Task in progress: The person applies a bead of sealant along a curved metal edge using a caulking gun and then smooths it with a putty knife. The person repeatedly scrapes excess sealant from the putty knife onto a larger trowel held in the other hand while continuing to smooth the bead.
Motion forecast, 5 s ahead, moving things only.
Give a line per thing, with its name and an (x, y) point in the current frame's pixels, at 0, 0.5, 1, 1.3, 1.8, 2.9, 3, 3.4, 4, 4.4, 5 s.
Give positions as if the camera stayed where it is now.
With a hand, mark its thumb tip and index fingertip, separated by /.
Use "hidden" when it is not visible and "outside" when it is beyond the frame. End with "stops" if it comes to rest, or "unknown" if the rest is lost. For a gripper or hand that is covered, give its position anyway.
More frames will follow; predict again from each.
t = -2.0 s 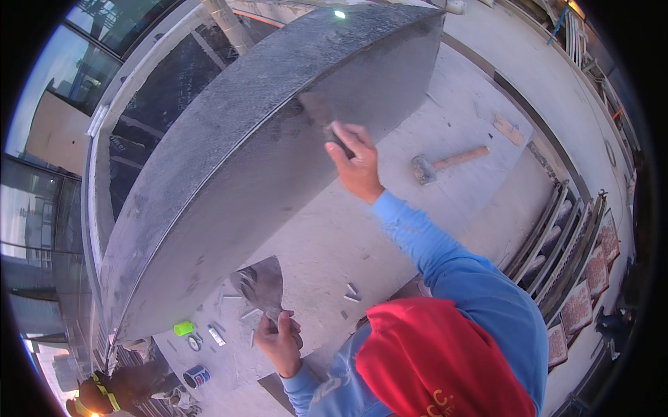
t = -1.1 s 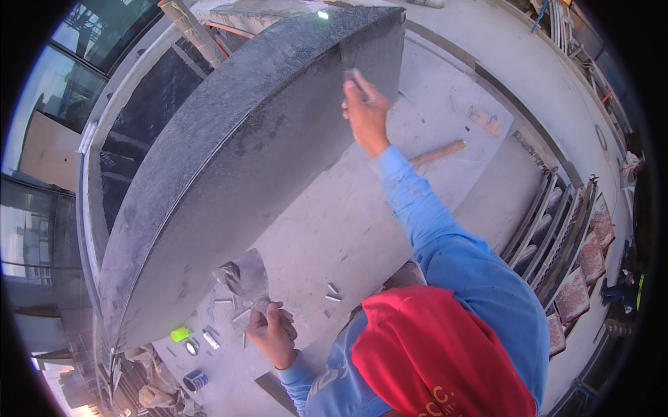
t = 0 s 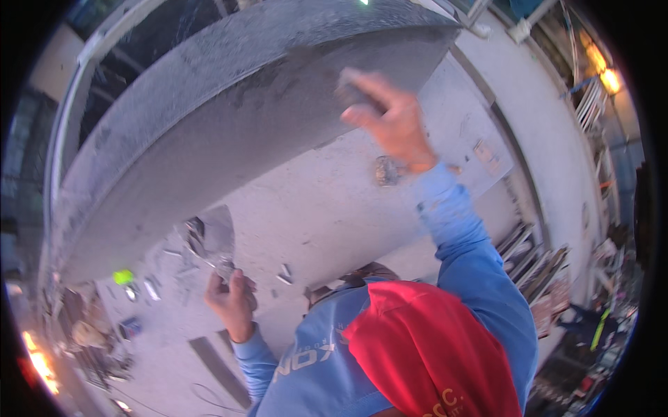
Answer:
narrow putty knife: (349, 90) (286, 32) (369, 13) outside (372, 12) (439, 50) (455, 42) (477, 24) (471, 20) (457, 23) (414, 21)
wide scraper trowel: (216, 244) (242, 252) (252, 256) (253, 255) (267, 251) (299, 226) (289, 231) (259, 241) (248, 245) (246, 243) (226, 258)
left hand: (237, 268)/(237, 267) (265, 269)/(265, 268) (279, 273)/(280, 274) (280, 274)/(280, 274) (295, 269)/(293, 270) (322, 257)/(317, 254) (313, 261)/(309, 257) (274, 268)/(274, 267) (262, 270)/(262, 271) (260, 269)/(259, 270) (241, 282)/(240, 283)
right hand: (341, 113)/(339, 82) (311, 16)/(292, 15) (392, 5)/outside outside (391, 5)/outside (448, 68)/(452, 51) (461, 56)/(463, 39) (488, 29)/(492, 24) (481, 13)/(486, 12) (470, 17)/(475, 18) (419, 10)/(424, 7)

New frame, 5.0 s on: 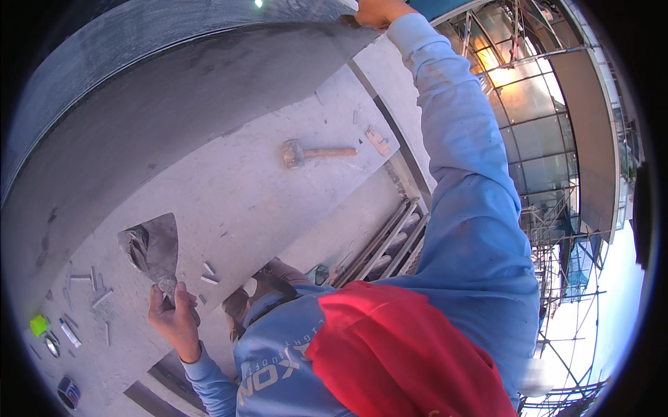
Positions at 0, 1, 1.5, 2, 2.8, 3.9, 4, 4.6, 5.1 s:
narrow putty knife: (352, 21) (372, 56) (254, 52) (309, 42) (361, 44) stops
wide scraper trowel: (157, 256) (161, 248) (187, 204) (200, 189) (239, 150) (245, 155) (245, 153) (252, 152) (252, 154)
left hand: (180, 283)/(178, 285) (183, 276)/(180, 277) (221, 229)/(213, 228) (232, 217)/(225, 219) (263, 177)/(255, 180) (268, 180)/(259, 183) (267, 180)/(259, 183) (273, 177)/(266, 183) (272, 179)/(268, 185)
right hand: (361, 13)/(364, 12) (375, 71)/(370, 61) (267, 68)/(269, 65) (319, 56)/(319, 51) (367, 54)/(363, 55) (372, 54)/(357, 54) (372, 52)/(357, 53) (359, 59)/(370, 52) (358, 55)/(370, 47)

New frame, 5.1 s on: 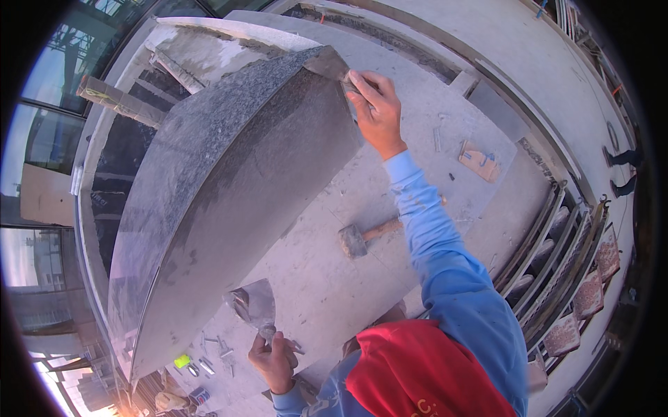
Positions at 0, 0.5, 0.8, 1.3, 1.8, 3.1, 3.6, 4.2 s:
narrow putty knife: (338, 75) (341, 80) (349, 94) (325, 93) (331, 98) (184, 295) (205, 394) (216, 377)
wide scraper trowel: (259, 311) (259, 300) (264, 302) (258, 315) (252, 321) (210, 390) (200, 373) (193, 373)
left hand: (277, 332)/(280, 332) (279, 324)/(280, 323) (285, 326)/(286, 323) (280, 338)/(280, 335) (274, 342)/(275, 338) (226, 400)/(226, 394) (213, 388)/(202, 378) (209, 387)/(194, 378)
right hand: (347, 94)/(348, 74) (351, 94)/(344, 76) (361, 119)/(361, 97) (313, 116)/(329, 98) (319, 126)/(330, 102) (191, 311)/(190, 287) (216, 401)/(202, 393) (233, 385)/(220, 378)

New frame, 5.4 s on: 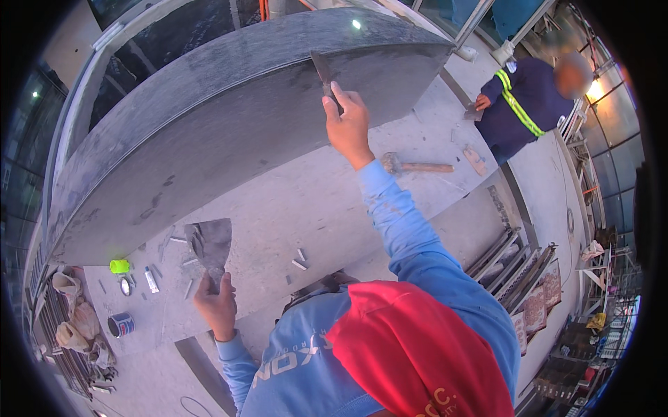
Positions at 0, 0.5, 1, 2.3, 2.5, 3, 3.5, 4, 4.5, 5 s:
narrow putty knife: (327, 81) (342, 75) (340, 76) (289, 98) (291, 89) (299, 93) (324, 79) (319, 88) (285, 93) (295, 86)
wide scraper trowel: (212, 253) (200, 255) (194, 255) (192, 259) (190, 261) (187, 261) (183, 264) (185, 264) (177, 273) (178, 265)
left hand: (226, 274)/(217, 270) (212, 278)/(204, 272) (206, 277)/(201, 274) (205, 282)/(199, 277) (203, 284)/(195, 277) (200, 284)/(198, 282) (195, 287)/(193, 285) (199, 285)/(196, 282) (192, 295)/(190, 293) (191, 288)/(189, 283)
right hand: (325, 99)/(332, 85) (339, 91)/(344, 83) (340, 92)/(346, 82) (283, 119)/(291, 100) (285, 115)/(294, 96) (293, 118)/(305, 98) (319, 98)/(326, 86) (321, 108)/(325, 91) (280, 113)/(288, 95) (296, 108)/(301, 91)

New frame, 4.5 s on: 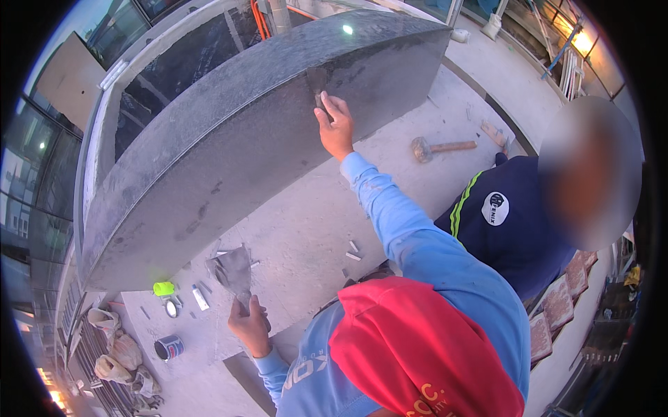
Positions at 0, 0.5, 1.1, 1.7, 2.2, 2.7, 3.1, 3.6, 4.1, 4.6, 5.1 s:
narrow putty knife: (318, 92) (327, 84) (335, 55) (347, 42) (388, 26) (363, 75) (336, 84) (302, 164) (268, 204) (310, 194) (333, 87)
wide scraper trowel: (235, 276) (235, 269) (245, 261) (245, 261) (243, 254) (242, 252) (242, 266) (245, 236) (249, 226) (240, 225) (244, 253)
left hand: (253, 296)/(251, 295) (252, 290)/(248, 286) (260, 281)/(254, 280) (262, 281)/(256, 280) (259, 276)/(256, 276) (257, 276)/(253, 272) (258, 286)/(255, 287) (253, 266)/(236, 254) (254, 260)/(237, 242) (246, 259)/(228, 245) (257, 277)/(240, 270)
right hand: (317, 111)/(322, 94) (331, 104)/(333, 88) (349, 59)/(333, 48) (366, 33)/(350, 33) (403, 34)/(391, 25) (360, 88)/(365, 79) (334, 100)/(339, 88) (324, 179)/(314, 161) (296, 207)/(279, 195) (327, 196)/(315, 182) (338, 104)/(339, 93)

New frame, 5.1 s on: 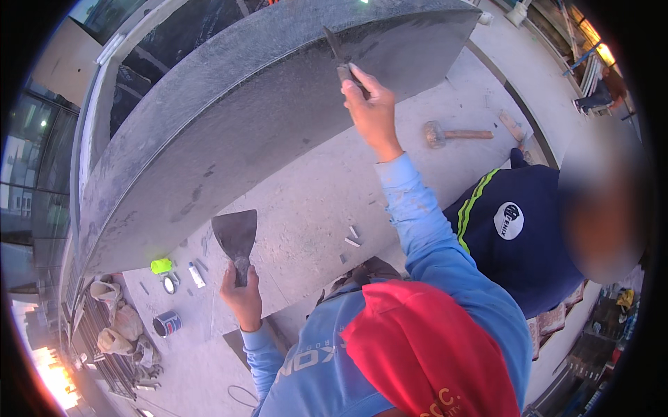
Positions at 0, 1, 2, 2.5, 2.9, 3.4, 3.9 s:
narrow putty knife: (341, 64) (312, 90) (347, 67) (325, 58) (321, 104) (309, 31) (375, 8)
wide scraper trowel: (237, 242) (204, 250) (214, 248) (210, 260) (213, 250) (223, 249) (223, 244)
left hand: (251, 267)/(234, 259) (211, 276)/(199, 264) (219, 272)/(209, 260) (218, 286)/(210, 277) (221, 277)/(214, 266) (229, 276)/(218, 265) (231, 271)/(221, 262)
right hand: (346, 84)/(348, 70) (318, 108)/(323, 90) (343, 84)/(351, 69) (316, 76)/(330, 61) (319, 122)/(327, 106) (341, 21)/(323, 16) (393, 5)/(381, 5)

